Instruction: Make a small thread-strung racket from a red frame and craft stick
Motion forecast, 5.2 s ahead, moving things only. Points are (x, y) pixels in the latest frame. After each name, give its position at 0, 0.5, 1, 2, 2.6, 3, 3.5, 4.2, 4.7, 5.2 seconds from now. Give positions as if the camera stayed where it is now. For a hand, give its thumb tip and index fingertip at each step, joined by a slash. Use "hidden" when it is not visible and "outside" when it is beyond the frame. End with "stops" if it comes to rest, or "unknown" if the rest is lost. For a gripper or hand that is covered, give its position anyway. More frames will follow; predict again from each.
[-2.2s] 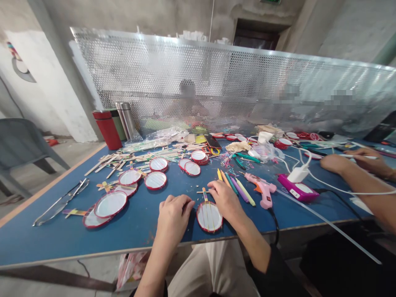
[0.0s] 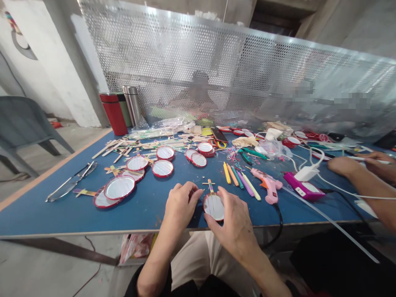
left hand: (198, 190)/(199, 194) (199, 190)/(198, 194) (198, 190)/(198, 193) (194, 186)/(193, 198) (198, 189)/(196, 201) (200, 192)/(197, 203) (200, 190)/(200, 198) (195, 189)/(201, 193) stops
right hand: (210, 211)/(217, 188) (209, 211)/(215, 186) (207, 213)/(218, 187) (214, 221)/(224, 201) (213, 208)/(219, 189) unknown

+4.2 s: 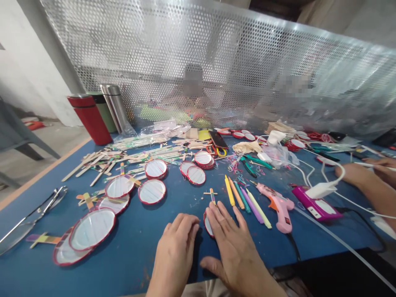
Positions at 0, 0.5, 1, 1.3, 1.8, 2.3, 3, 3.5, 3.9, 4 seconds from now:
round red frame with strings and white inside: (211, 224) (211, 224) (211, 224) (211, 224) (218, 223) (241, 209) (239, 214) (234, 215) (226, 219) (224, 222)
left hand: (193, 224)/(201, 226) (195, 225)/(201, 226) (196, 227)/(201, 226) (197, 228)/(201, 226) (197, 227)/(201, 227) (198, 228)/(201, 227) (200, 229)/(201, 228) (199, 230)/(204, 229) (196, 230)/(197, 227) (194, 227)/(195, 224)
right hand: (199, 257)/(206, 212) (201, 253)/(209, 209) (208, 231)/(218, 200) (208, 230)/(220, 199) (208, 229)/(218, 198) (239, 214)/(245, 192) (251, 207)/(229, 204) (245, 209)/(224, 206) (236, 213)/(215, 212) (233, 214)/(213, 215)

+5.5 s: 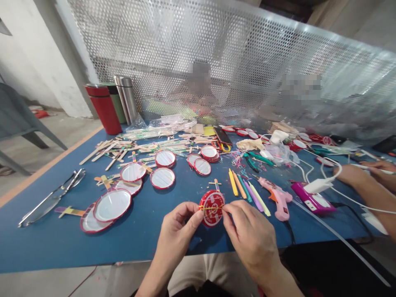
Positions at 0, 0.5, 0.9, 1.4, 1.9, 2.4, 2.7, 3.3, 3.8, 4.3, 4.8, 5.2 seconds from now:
round red frame with strings and white inside: (212, 208) (213, 208) (212, 209) (214, 209) (211, 211) (214, 211) (211, 216) (207, 215) (210, 217) (209, 216) (207, 211) (210, 211)
left hand: (203, 211)/(203, 216) (202, 209)/(202, 216) (204, 210)/(203, 218) (204, 210)/(202, 218) (201, 208)/(199, 217) (205, 210)/(204, 208) (205, 207)/(204, 214) (203, 207)/(202, 215) (203, 207)/(202, 214) (203, 206)/(202, 213) (200, 203)/(199, 210) (195, 201)/(201, 215)
right hand: (229, 208)/(224, 213) (233, 207)/(227, 211) (230, 206)/(227, 214) (238, 200)/(233, 209) (238, 201)/(233, 205) (222, 207)/(218, 193) (227, 207)/(224, 203) (223, 211)/(221, 223) (233, 221)/(228, 228) (232, 222)/(229, 230) (222, 225)/(216, 216) (224, 221)/(214, 213)

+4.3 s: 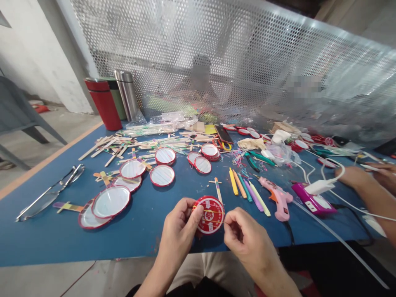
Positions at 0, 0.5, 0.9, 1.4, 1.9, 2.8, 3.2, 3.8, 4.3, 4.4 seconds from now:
round red frame with strings and white inside: (209, 214) (206, 210) (209, 210) (217, 209) (215, 209) (219, 214) (219, 212) (209, 209) (212, 220) (213, 222)
left hand: (203, 205)/(202, 212) (200, 202)/(198, 208) (195, 199)/(200, 214) (205, 209)/(205, 206) (205, 208)/(205, 211) (202, 216)/(208, 218) (209, 222)/(217, 210) (197, 211)/(200, 202) (196, 218)/(206, 214) (196, 219)/(206, 215)
right hand: (231, 222)/(228, 229) (221, 224)/(215, 215) (223, 220)/(213, 211) (225, 212)/(224, 204) (231, 217)/(227, 215) (223, 222)/(216, 223) (222, 220)/(215, 219) (217, 226)/(209, 220) (229, 225)/(222, 217) (231, 228)/(223, 221)

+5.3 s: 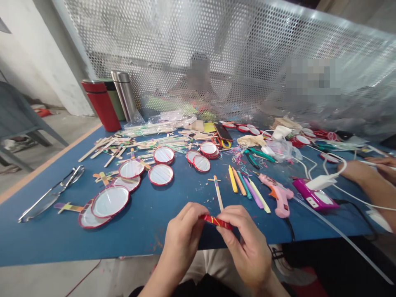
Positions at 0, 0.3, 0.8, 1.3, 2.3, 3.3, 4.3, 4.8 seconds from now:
round red frame with strings and white inside: (217, 221) (217, 222) (214, 224) (208, 211) (206, 208) (209, 212) (211, 213) (207, 212)
left hand: (203, 217)/(211, 218) (206, 218)/(211, 216) (206, 215)/(210, 214) (201, 206)/(201, 203) (198, 204)/(196, 200) (198, 212)/(203, 209) (201, 213)/(208, 204) (197, 211)/(201, 206)
right hand: (223, 224)/(217, 220) (224, 217)/(219, 215) (221, 212)/(216, 207) (213, 235)/(209, 227) (224, 222)/(218, 228) (223, 215)/(220, 205) (215, 208)/(217, 201) (220, 208)/(219, 208)

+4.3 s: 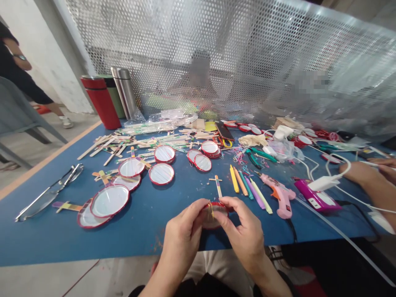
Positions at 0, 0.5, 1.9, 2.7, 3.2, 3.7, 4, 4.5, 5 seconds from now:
round red frame with strings and white inside: (213, 214) (209, 212) (209, 211) (213, 217) (212, 216) (212, 218) (209, 217) (218, 222) (218, 225)
left hand: (202, 213)/(210, 205) (199, 212)/(203, 207) (203, 216)/(208, 210) (208, 218)/(214, 215) (208, 218)/(214, 215) (202, 212)/(206, 209) (201, 210)/(205, 205) (198, 218)/(210, 220) (206, 222)/(214, 224)
right hand: (217, 209)/(219, 201) (223, 208)/(221, 209) (219, 209)/(214, 213) (228, 205)/(225, 210) (226, 206)/(224, 213) (243, 209)/(240, 209) (221, 214)/(217, 202) (234, 222)/(227, 221) (229, 225)/(217, 221)

